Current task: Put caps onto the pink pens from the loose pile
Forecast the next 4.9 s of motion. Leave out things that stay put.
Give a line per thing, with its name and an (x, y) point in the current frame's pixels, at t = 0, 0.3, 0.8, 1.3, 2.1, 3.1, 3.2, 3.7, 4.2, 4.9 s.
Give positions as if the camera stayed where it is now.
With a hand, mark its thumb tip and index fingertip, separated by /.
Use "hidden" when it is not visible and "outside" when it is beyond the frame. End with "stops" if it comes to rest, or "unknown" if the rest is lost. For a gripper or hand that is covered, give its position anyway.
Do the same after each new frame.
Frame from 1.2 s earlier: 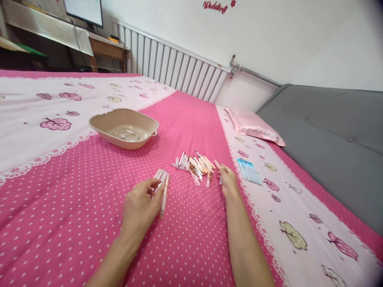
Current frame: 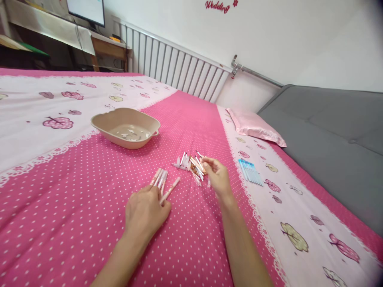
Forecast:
pink pen: (170, 191) (170, 193) (169, 182) (168, 182) (166, 181) (173, 180) (173, 182) (174, 180) (177, 184) (179, 180)
left hand: (162, 200)/(159, 202) (168, 196)/(167, 196) (168, 179)/(170, 169) (162, 175)/(169, 171) (160, 173)/(162, 177) (163, 177)/(165, 190) (161, 177)/(163, 196) (171, 186)/(171, 180) (166, 181)/(169, 199) (169, 183)/(168, 197)
right hand: (204, 162)/(203, 158) (184, 181)/(176, 183) (181, 188)/(174, 196) (177, 186)/(176, 200) (171, 187)/(171, 186) (182, 178)/(181, 175) (182, 178)/(181, 175) (186, 176)/(183, 173) (188, 174)/(186, 174) (191, 172)/(188, 172)

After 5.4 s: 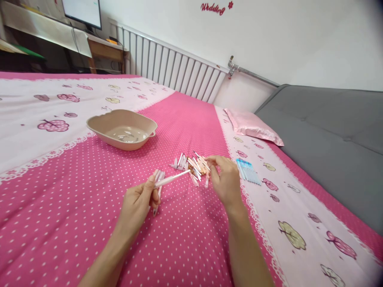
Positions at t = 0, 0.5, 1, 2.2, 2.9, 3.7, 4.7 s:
pink pen: (171, 179) (166, 180) (164, 179) (211, 179) stops
pink pen: (159, 193) (159, 193) (159, 193) (161, 183) (169, 190) (164, 182) (164, 184)
left hand: (158, 180)/(159, 201) (155, 178)/(156, 199) (156, 178)/(157, 197) (160, 193)/(154, 198) (158, 199)/(158, 198) (159, 176)/(166, 171) (157, 177)/(154, 188)
right hand: (209, 162)/(204, 161) (200, 171)/(197, 172) (207, 166)/(209, 158) (211, 164)/(215, 157) (200, 163)/(198, 157) (174, 187)/(173, 201) (172, 185)/(168, 182)

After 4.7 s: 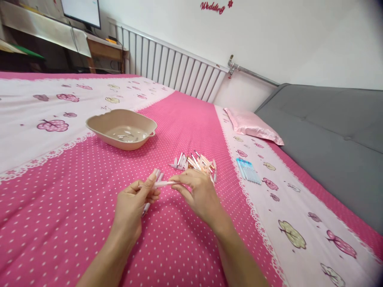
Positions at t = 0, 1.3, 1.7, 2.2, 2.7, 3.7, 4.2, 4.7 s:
pink pen: (164, 183) (174, 181) (175, 181) (175, 183) (174, 180) (167, 179) (173, 188) (207, 162)
left hand: (156, 177)/(154, 188) (172, 190)/(166, 177) (166, 185)/(165, 194) (172, 191)/(167, 180) (161, 181)/(162, 197) (161, 179)/(160, 195) (169, 188)/(166, 199) (153, 189)/(148, 189)
right hand: (172, 185)/(168, 182) (188, 176)/(185, 173) (186, 177)/(183, 174) (189, 176)/(185, 175) (205, 165)/(202, 164) (208, 163)/(209, 158) (174, 193)/(173, 197) (211, 162)/(213, 157)

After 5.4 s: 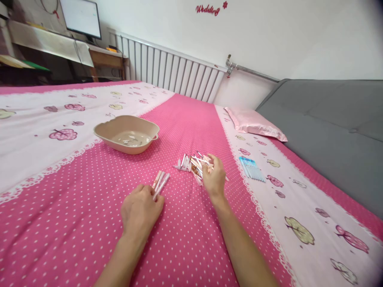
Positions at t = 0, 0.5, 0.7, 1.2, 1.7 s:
pink pen: (162, 186) (168, 202) (168, 225) (146, 281) (146, 279)
left hand: (156, 195)/(154, 198) (158, 203)/(160, 201) (158, 219)/(159, 217) (143, 251)/(145, 244) (142, 252)/(145, 244)
right hand: (205, 162)/(207, 154) (200, 191)/(205, 179) (207, 220)/(215, 207) (217, 256)/(225, 232) (217, 256)/(225, 232)

